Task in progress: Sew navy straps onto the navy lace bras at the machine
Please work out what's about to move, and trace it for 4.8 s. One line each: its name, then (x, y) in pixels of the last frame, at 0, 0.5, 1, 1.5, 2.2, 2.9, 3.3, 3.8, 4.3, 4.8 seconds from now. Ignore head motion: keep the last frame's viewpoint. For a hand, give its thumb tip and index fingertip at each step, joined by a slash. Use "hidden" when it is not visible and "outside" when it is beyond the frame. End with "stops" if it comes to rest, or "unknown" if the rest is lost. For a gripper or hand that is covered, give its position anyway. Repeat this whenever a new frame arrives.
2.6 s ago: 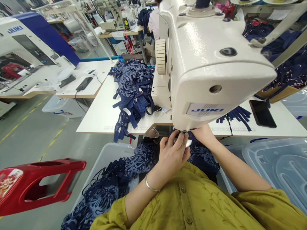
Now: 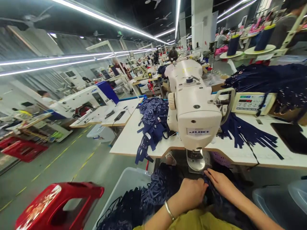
navy lace bra: (211, 195) (208, 191) (206, 190) (207, 179) (208, 173) stops
left hand: (207, 188)/(202, 188) (206, 194)/(203, 191) (205, 181)/(202, 178) (197, 169)/(204, 163) (196, 163)/(199, 155) (195, 164)/(198, 155) (196, 163)/(198, 156) (201, 171)/(200, 156) (198, 172)/(201, 157) (197, 170)/(199, 156)
right hand: (204, 172)/(206, 178) (201, 173)/(201, 178) (204, 176)/(197, 170) (205, 155)/(203, 154) (202, 149)/(203, 151) (201, 150)/(201, 152) (201, 150)/(207, 155) (204, 148)/(204, 149) (203, 151)/(205, 150) (202, 149)/(202, 148)

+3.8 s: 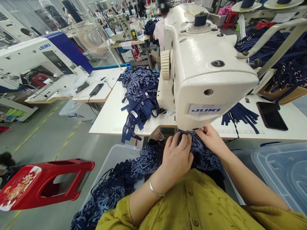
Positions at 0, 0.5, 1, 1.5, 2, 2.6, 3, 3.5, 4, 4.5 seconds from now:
navy lace bra: (198, 151) (197, 151) (196, 151) (195, 149) (195, 153) (212, 173) (195, 159) (205, 159) (195, 159) (190, 158)
navy strap: hidden hidden hidden hidden hidden hidden hidden (227, 108) (234, 111) (203, 134)
left hand: (191, 150)/(191, 135) (187, 150)/(191, 136) (187, 149)/(190, 135) (183, 148)/(187, 135) (180, 148)/(188, 135) (206, 160)/(204, 150) (189, 140)/(188, 137) (193, 146)/(190, 138) (189, 148)/(194, 141) (185, 148)/(193, 141)

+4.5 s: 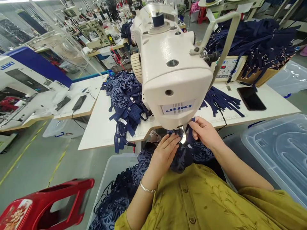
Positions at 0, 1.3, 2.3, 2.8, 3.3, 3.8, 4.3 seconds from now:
navy lace bra: (182, 155) (183, 153) (188, 152) stops
navy strap: (191, 130) (186, 125) hidden hidden hidden hidden hidden
left hand: (176, 147)/(182, 138) (181, 146)/(182, 139) (183, 143)/(181, 132) stops
right hand: (190, 122)/(190, 125) (183, 128)/(183, 125) (177, 122)/(176, 117) (177, 121)/(174, 116) stops

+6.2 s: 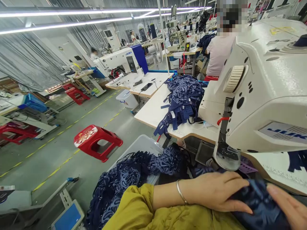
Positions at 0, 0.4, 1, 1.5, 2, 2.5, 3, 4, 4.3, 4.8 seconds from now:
navy lace bra: (257, 203) (240, 187) (228, 176) (236, 177) (239, 178) (243, 180) (245, 178) (232, 176) stops
left hand: (254, 214)/(249, 186) (238, 192)/(230, 188) (224, 162)/(223, 154) (230, 166)/(236, 157) (233, 166)/(237, 155) (232, 163)/(234, 153) (250, 190)/(237, 156) (220, 163)/(236, 160) stops

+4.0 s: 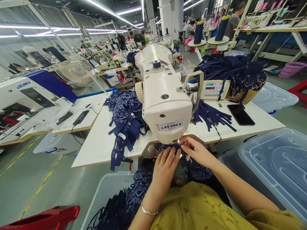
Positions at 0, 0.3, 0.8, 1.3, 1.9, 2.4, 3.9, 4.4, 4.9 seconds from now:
navy lace bra: (182, 166) (181, 166) (182, 166) (181, 167) (181, 165) (181, 166) (194, 173) (187, 168) (173, 172)
left hand: (172, 161)/(180, 151) (172, 162)/(179, 153) (172, 162)/(179, 152) (172, 160)/(177, 149) (171, 159)/(177, 149) (172, 160)/(176, 149) (192, 188)/(191, 190) (139, 179)/(136, 190) (103, 175)/(101, 182)
right hand: (182, 146)/(180, 144) (184, 149)/(178, 142) (182, 146)/(175, 141) (179, 143)/(177, 148) (179, 143)/(179, 148) (180, 143)/(179, 149) (201, 207)/(201, 209) (249, 123)/(248, 124) (235, 125)/(238, 127)

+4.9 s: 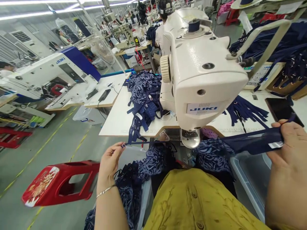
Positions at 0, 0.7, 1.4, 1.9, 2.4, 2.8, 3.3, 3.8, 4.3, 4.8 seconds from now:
navy lace bra: (187, 157) (192, 166) (196, 165) (198, 165) (202, 164) (198, 162) (196, 160) (197, 160) (198, 158) (198, 157)
left hand: (123, 146)/(121, 150) (189, 152)/(192, 153) (189, 157)/(193, 153) (192, 161)/(195, 156) (198, 162)/(199, 155) (195, 162)/(194, 164) (196, 158)/(197, 151) (198, 160)/(200, 162) (198, 158)/(199, 157) (198, 160)/(199, 157)
right hand: (279, 122)/(282, 124) (197, 154)/(192, 151) (200, 153)/(193, 148) (202, 157)/(193, 147) (209, 149)/(207, 150) (200, 164)/(196, 161) (199, 149)/(197, 151) (199, 153)/(196, 154) (203, 155)/(199, 157) (204, 159)/(201, 161)

